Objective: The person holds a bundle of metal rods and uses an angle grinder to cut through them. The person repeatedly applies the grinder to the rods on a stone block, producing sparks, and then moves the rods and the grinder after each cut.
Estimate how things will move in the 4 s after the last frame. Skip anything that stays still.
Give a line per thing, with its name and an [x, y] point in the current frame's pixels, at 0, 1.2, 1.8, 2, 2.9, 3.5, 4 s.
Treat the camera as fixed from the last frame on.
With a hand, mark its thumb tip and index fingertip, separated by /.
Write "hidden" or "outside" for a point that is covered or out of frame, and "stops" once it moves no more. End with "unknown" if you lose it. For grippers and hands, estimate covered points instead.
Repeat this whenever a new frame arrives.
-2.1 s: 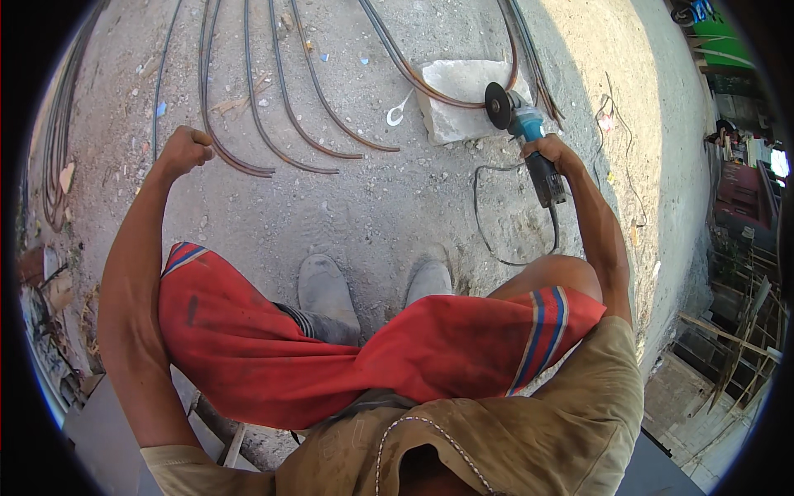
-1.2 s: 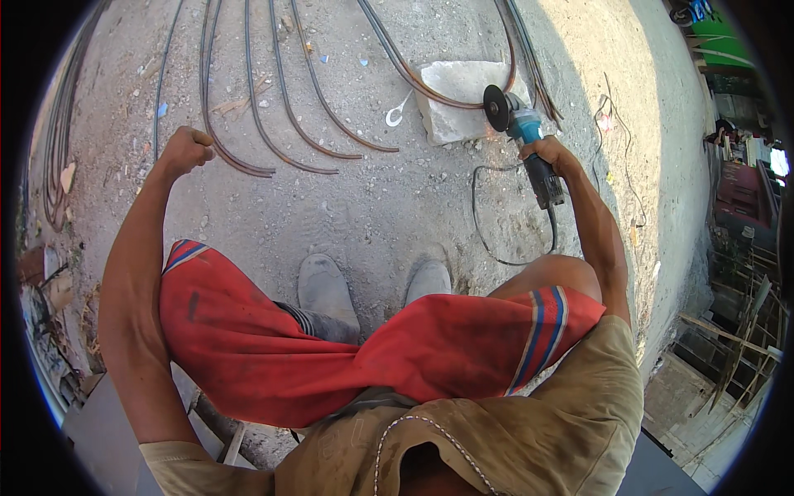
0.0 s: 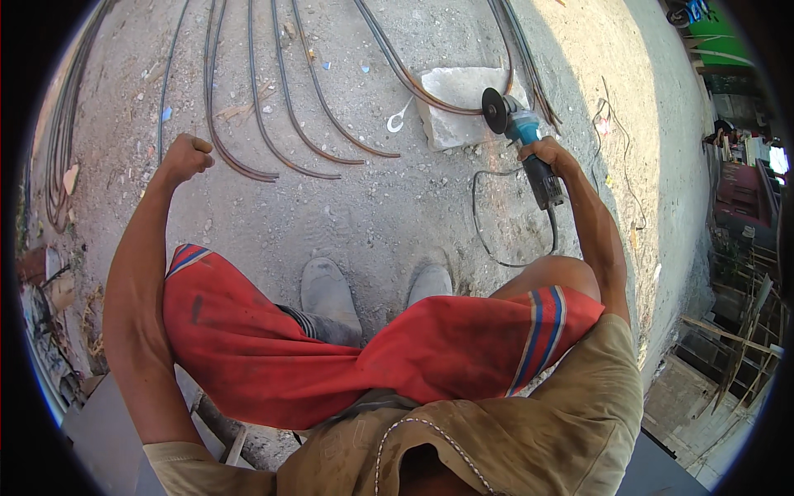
teal angle grinder: [526, 136] [529, 147] [567, 239] [565, 248] [568, 243] [572, 258] [584, 285]
curved metal rod: [395, 64] [395, 64] [395, 64] [399, 43] [280, 68] [289, 83] [289, 83]
curved metal rod: [506, 43] [506, 43] [506, 43] [506, 43] [506, 43] [506, 43] [543, 83]
left hand: [209, 162]/[206, 153] [214, 154]/[210, 148] [388, 75]/[389, 88] [386, 76]/[393, 87] [277, 88]/[275, 110] [434, 35]/[421, 42] [561, 12]/[543, 14]
right hand: [523, 156]/[527, 155] [526, 167]/[530, 168] [560, 243]/[552, 229] [561, 254]/[553, 238] [561, 249]/[554, 233] [567, 266]/[561, 247] [579, 293]/[575, 273]

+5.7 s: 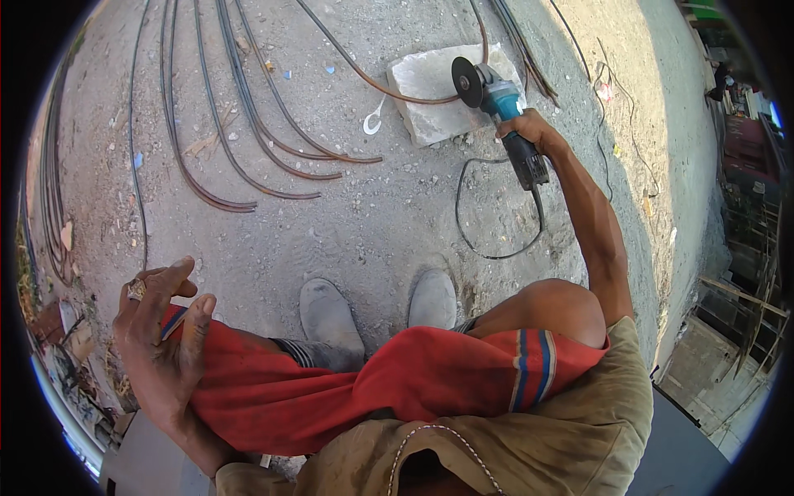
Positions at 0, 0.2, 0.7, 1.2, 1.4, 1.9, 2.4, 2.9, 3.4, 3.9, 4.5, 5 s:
left hand: [206, 303]/[184, 263] [207, 302]/[184, 264] [195, 300]/[173, 266] [236, 127]/[223, 112] [224, 182]/[214, 171] [217, 177]/[211, 165] [213, 179]/[207, 167] [215, 174]/[210, 162] [211, 177]/[209, 163] stops
right hand: [501, 132]/[506, 128] [500, 131]/[505, 129] [506, 140]/[511, 137] [512, 143]/[514, 141] [510, 144]/[513, 142] [514, 140]/[517, 139] [506, 124]/[510, 123] [509, 132]/[512, 130] [513, 137]/[516, 136] [516, 141]/[520, 140] [503, 126]/[508, 125] [511, 135]/[514, 134]

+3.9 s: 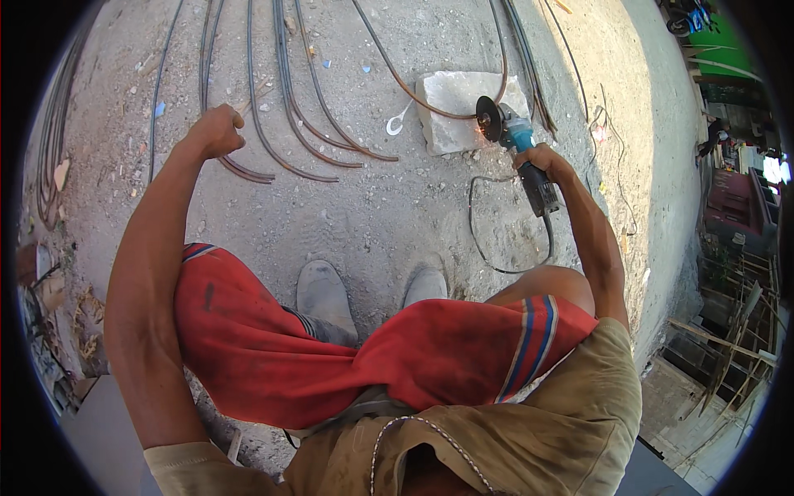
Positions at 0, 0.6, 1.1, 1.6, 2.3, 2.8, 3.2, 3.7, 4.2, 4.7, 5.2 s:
teal angle grinder: [521, 144] [514, 130] [518, 139] [520, 148] [515, 127] [519, 134] [517, 135] [521, 139] [525, 143] [519, 126] [519, 134]
left hand: [236, 142]/[236, 128] [230, 145]/[229, 131] [234, 142]/[235, 127] [233, 143]/[234, 129] [225, 146]/[228, 133] [226, 144]/[230, 131] [223, 143]/[227, 131] stops
right hand: [518, 163]/[521, 163] [509, 148]/[512, 148] [514, 157]/[516, 157] [517, 167]/[520, 167] [510, 147]/[513, 145] [513, 152]/[516, 151] [514, 154]/[516, 152] [516, 158]/[519, 158] [519, 161]/[522, 159] [514, 144]/[514, 144] [515, 152]/[517, 151]

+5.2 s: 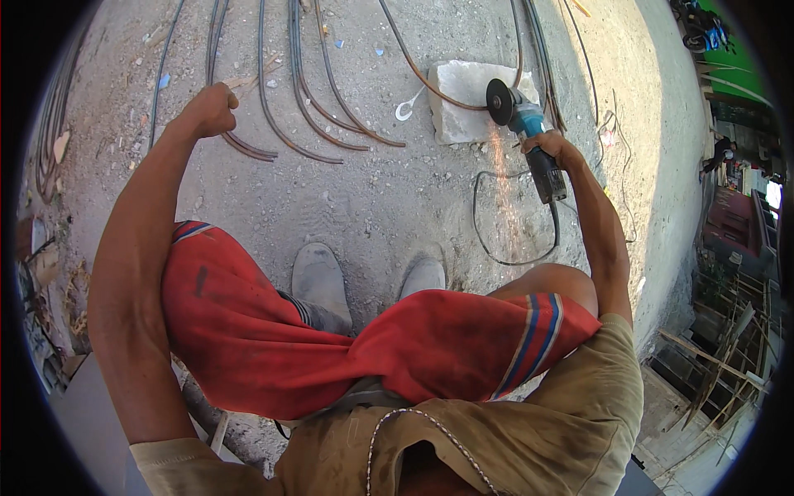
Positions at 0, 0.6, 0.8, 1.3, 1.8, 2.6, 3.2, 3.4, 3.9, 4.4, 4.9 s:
left hand: [224, 118]/[229, 106] [223, 117]/[227, 106] [223, 117]/[228, 106] [221, 120]/[226, 109] [219, 119]/[224, 109] [222, 119]/[228, 106] [222, 116]/[228, 106] [220, 117]/[228, 106] [216, 117]/[213, 117] [215, 119]/[217, 114] [218, 115]/[222, 111]

